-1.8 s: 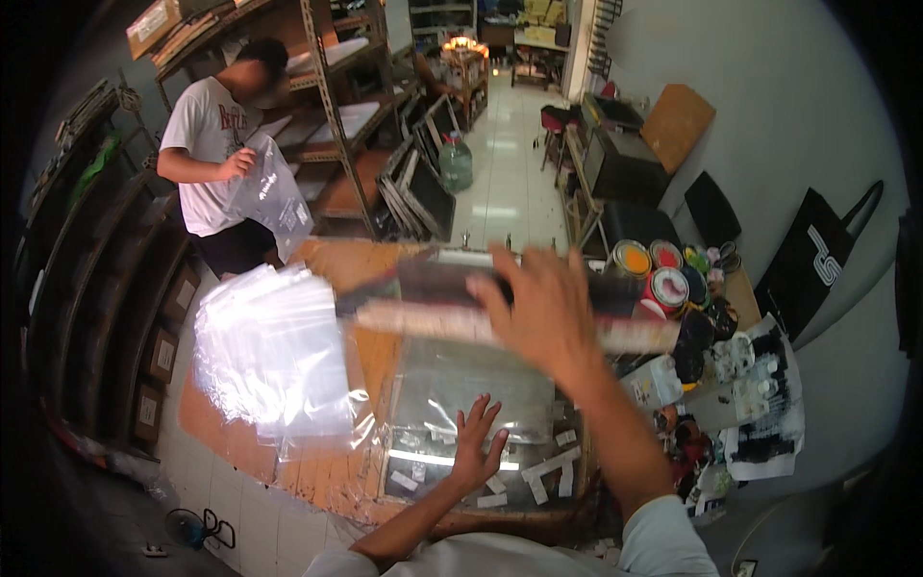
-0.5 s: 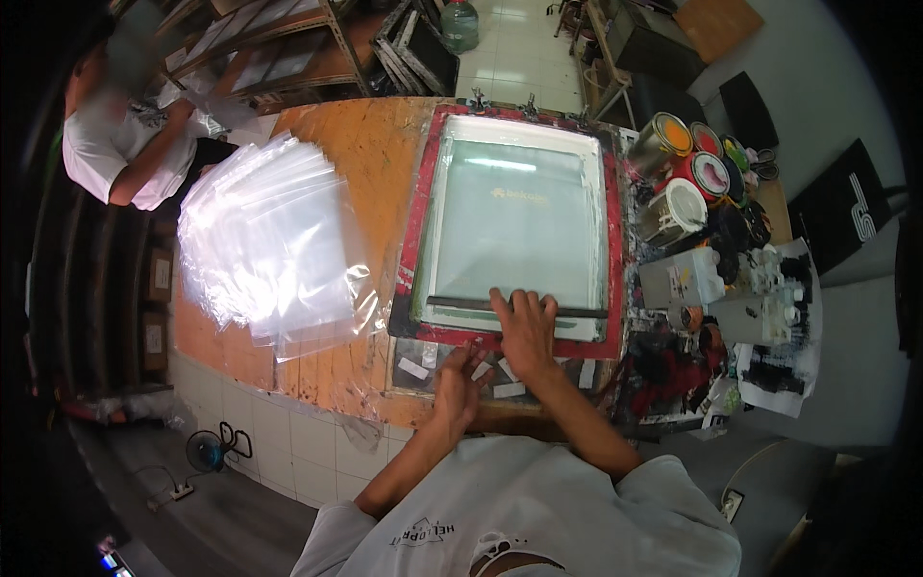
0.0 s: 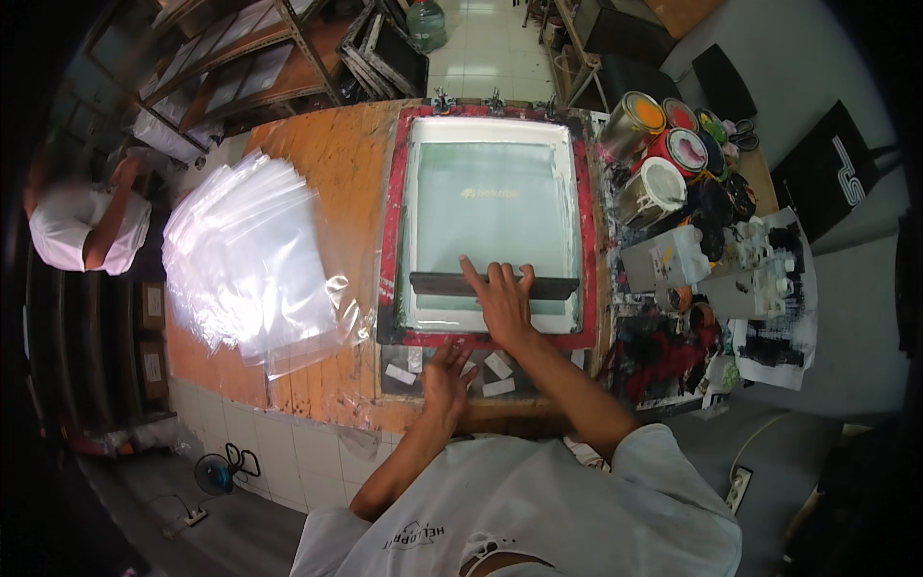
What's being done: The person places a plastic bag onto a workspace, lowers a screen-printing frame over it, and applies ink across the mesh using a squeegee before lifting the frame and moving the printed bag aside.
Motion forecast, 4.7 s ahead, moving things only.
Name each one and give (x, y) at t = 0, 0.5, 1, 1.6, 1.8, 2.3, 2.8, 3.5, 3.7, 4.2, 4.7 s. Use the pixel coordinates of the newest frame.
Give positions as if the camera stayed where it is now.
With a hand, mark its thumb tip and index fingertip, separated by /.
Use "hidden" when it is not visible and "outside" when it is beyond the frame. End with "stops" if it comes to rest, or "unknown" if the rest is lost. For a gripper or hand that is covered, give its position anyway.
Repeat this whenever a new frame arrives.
red screen-printing frame: (489, 226) (489, 227) (486, 217) (487, 111) (483, 97) (450, 82) (447, 85) (543, 85) (534, 95) (527, 150) (489, 226)
black squeegee: (493, 286) (494, 157) (505, 296) (512, 59) (507, 49) (474, 27) (472, 29) (505, 60) (514, 70) (538, 96) (497, 294)
clear plastic bag: hidden hidden hidden (484, 242) (485, 241) (328, 231) hidden hidden hidden (172, 188) (172, 188)
clear plastic bag: hidden hidden hidden hidden hidden hidden (389, 250) (471, 229) (471, 233) (474, 245) hidden
left hand: (445, 342)/(453, 336) (443, 348)/(453, 347) (440, 340)/(445, 333) (448, 139)/(442, 134) (447, 150)/(442, 150) (242, 249)/(243, 250) (444, 270)/(431, 241) (509, 300)/(497, 269) (509, 308)/(500, 276) (504, 313)/(493, 280) (439, 334)/(451, 338)
right hand: (484, 292)/(464, 258) (482, 169)/(470, 131) (486, 306)/(470, 259) (456, 56)/(493, 34) (453, 44)/(495, 21) (471, 14)/(509, 6) (469, 22)/(510, 14) (468, 12)/(495, 42) (499, 12)/(517, 49) (451, 74)/(490, 67) (490, 300)/(473, 263)

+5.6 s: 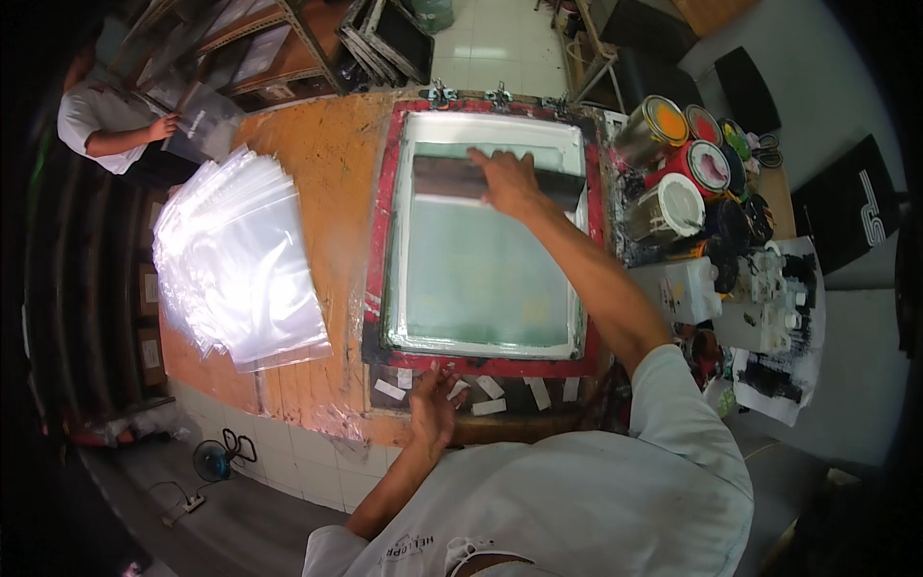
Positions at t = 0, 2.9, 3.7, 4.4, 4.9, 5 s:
red screen-printing frame: (489, 238) (508, 63) (503, 75) (483, 88) (519, 78) (516, 77)
black squeegee: (498, 182) hidden outside outside outside outside
left hand: (432, 363)/(439, 369) (258, 467)/(263, 443) (327, 317)/(337, 313) (257, 254)/(232, 251) (240, 304)/(217, 302) (240, 309)/(216, 304)
right hand: (485, 200)/(470, 154) outside outside outside outside outside

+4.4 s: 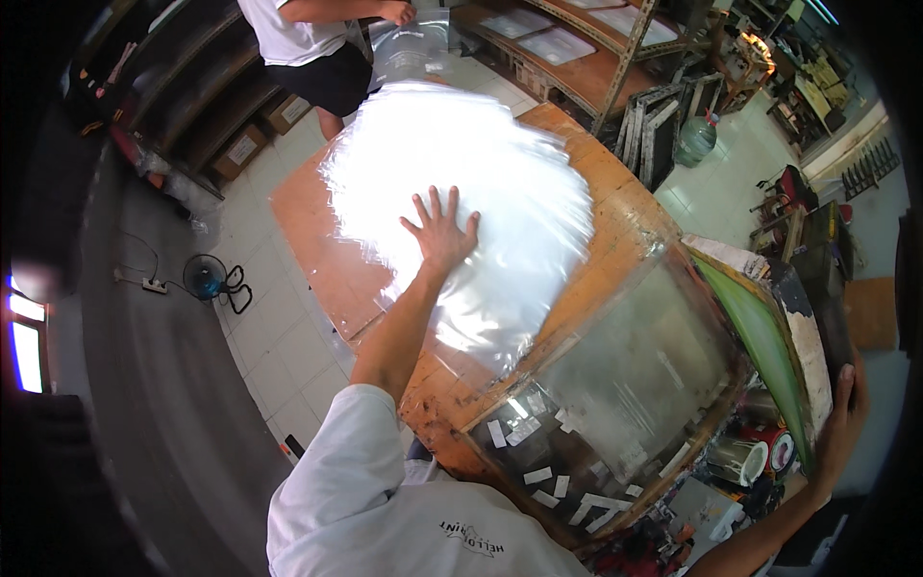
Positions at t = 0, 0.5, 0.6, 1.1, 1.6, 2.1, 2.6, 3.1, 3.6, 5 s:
red screen-printing frame: (764, 332) (772, 335) (775, 336) (779, 344) (791, 369) (805, 409) (799, 404) (769, 421) (651, 387) (645, 383)
black squeegee: (829, 317) (845, 326) (845, 323) (836, 323) (830, 336) (822, 358) (813, 379) (804, 398) (671, 395) (627, 415)
clear plastic bag: hidden hidden hidden (492, 294) (551, 314) (642, 378) (636, 376) (641, 386) hidden hidden
left hand: (473, 217)/(451, 189) (418, 237)/(394, 209) (415, 240)/(393, 211) (503, 347)/(505, 311) (571, 383)/(582, 351) (628, 441)/(653, 416) (597, 449)/(614, 420) (609, 459)/(627, 426) (543, 435)/(546, 440) (541, 434)/(543, 428)
right hand: (850, 366)/(848, 349) (856, 364)/(861, 356) (856, 360)/(861, 353) (845, 346)/(848, 338) (841, 348)/(847, 336) (861, 358)/(836, 372) (853, 356)/(832, 367) (796, 377)/(808, 356) (665, 401)/(678, 369) (618, 413)/(634, 385)

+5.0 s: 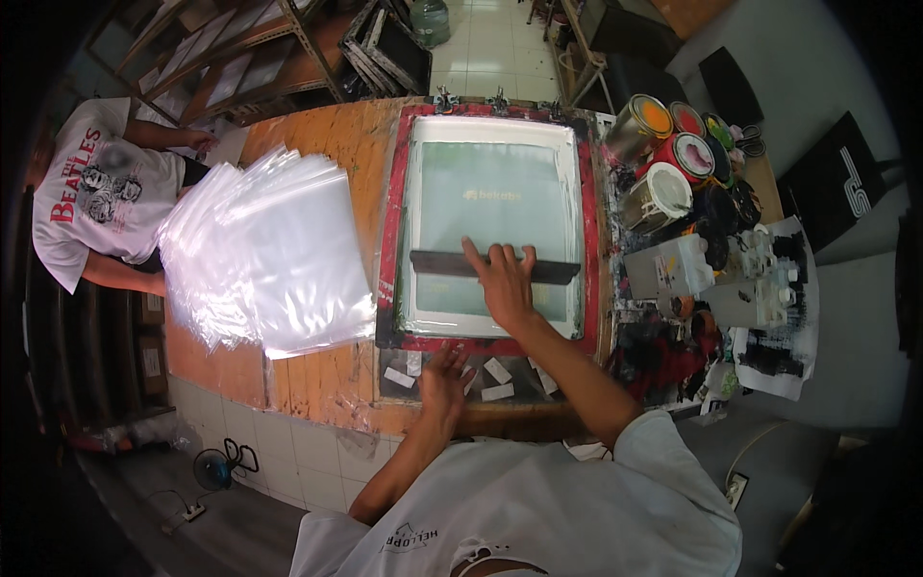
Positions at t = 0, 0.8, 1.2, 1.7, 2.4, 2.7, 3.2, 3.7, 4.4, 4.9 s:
red screen-printing frame: (490, 228) (490, 231) (487, 221) (485, 186) (492, 76) (458, 82) (469, 96) (524, 89) (525, 107) (499, 105)
black squeegee: (495, 267) (500, 148) (501, 295) (514, 141) (517, 20) (469, 22) (457, 30) hidden hidden hidden
clear plastic bag: hidden hidden hidden (482, 271) (478, 219) (282, 251) hidden hidden (208, 133) (208, 133)
clear plastic bag: hidden hidden hidden hidden hidden hidden (401, 246) (519, 214) (512, 234) (473, 259)
left hand: (441, 347)/(449, 340) (440, 354)/(447, 356) (438, 346)/(440, 342) (417, 207)/(410, 184) (402, 158)/(400, 159) (220, 256)/(212, 261) (468, 268)/(458, 238) (522, 279)/(512, 243) (509, 312)/(497, 278) (325, 310)/(309, 296)
right hand: (489, 272)/(467, 241) (499, 152)/(473, 125) (498, 299)/(468, 263) (451, 142)/(482, 91) outside/(503, 9) (470, 13)/(508, 2) (455, 26)/(505, 9) (464, 4)/(494, 40) (474, 11)/(503, 47) (460, 12)/(500, 24)

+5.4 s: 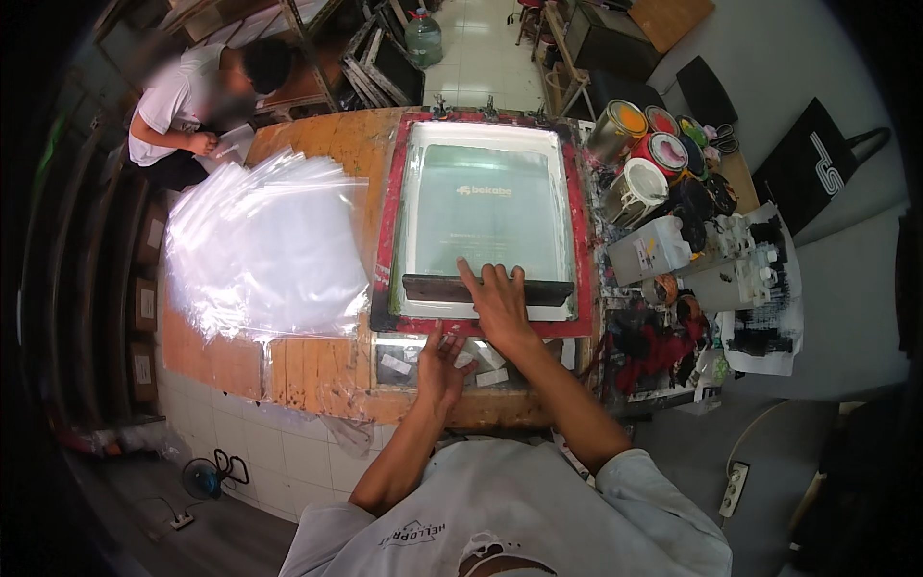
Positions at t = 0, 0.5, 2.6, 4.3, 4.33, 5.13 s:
red screen-printing frame: (483, 224) (483, 225) (525, 89) (521, 89) (519, 88) (485, 230)
black squeegee: (487, 290) (486, 247) hidden hidden hidden (491, 288)
clear plastic bag: hidden hidden (449, 205) (225, 119) stops
left hand: (433, 323)/(446, 326) (436, 330)/(444, 333) (361, 172)/(357, 174) (502, 307)/(490, 276) (502, 307)/(490, 276) (438, 329)/(446, 335)
right hand: (479, 295)/(463, 258) (481, 251)/(460, 222) outside/(505, 20) outside/(499, 22) outside/(500, 25) (486, 295)/(470, 259)

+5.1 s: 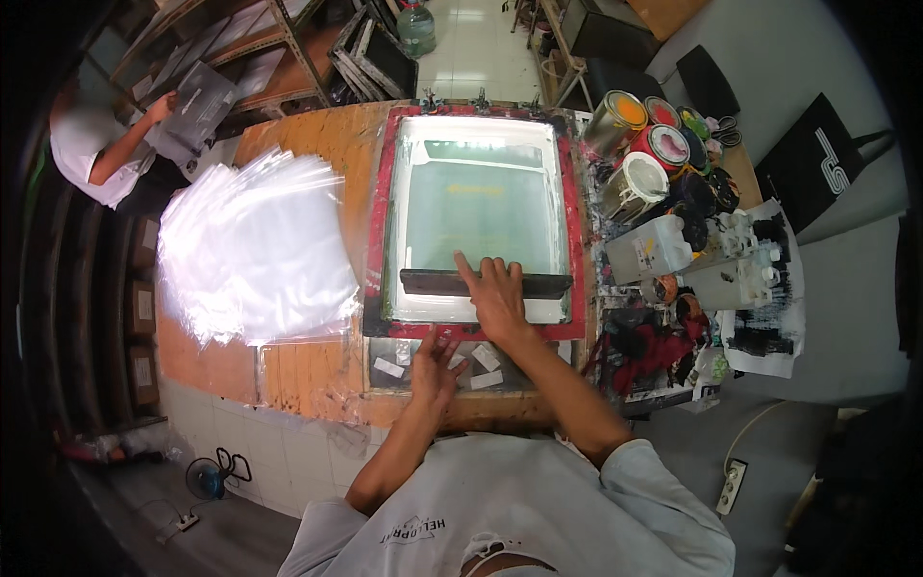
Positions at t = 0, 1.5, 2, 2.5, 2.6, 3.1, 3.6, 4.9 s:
red screen-printing frame: (477, 224) (485, 201) (493, 74) (509, 72) (495, 65) (463, 67) (498, 70) (486, 178)
black squeegee: (485, 284) (494, 267) hidden hidden hidden outside hidden (495, 220)
clear plastic bag: hidden hidden (468, 222) (464, 214) (431, 211) (158, 168) hidden hidden
clear plastic bag: hidden hidden hidden hidden hidden hidden (456, 215) (478, 299)
left hand: (431, 326)/(440, 331) (403, 309)/(417, 299) (418, 138)/(415, 129) (382, 143)/(379, 138) (327, 175)/(324, 172) (255, 279)/(236, 276) (518, 247)/(513, 213) (450, 324)/(441, 289)
right hand: (479, 290)/(462, 254) (461, 278)/(451, 224) outside/(504, 3) outside outside outside outside/(505, 18) (460, 224)/(468, 180)

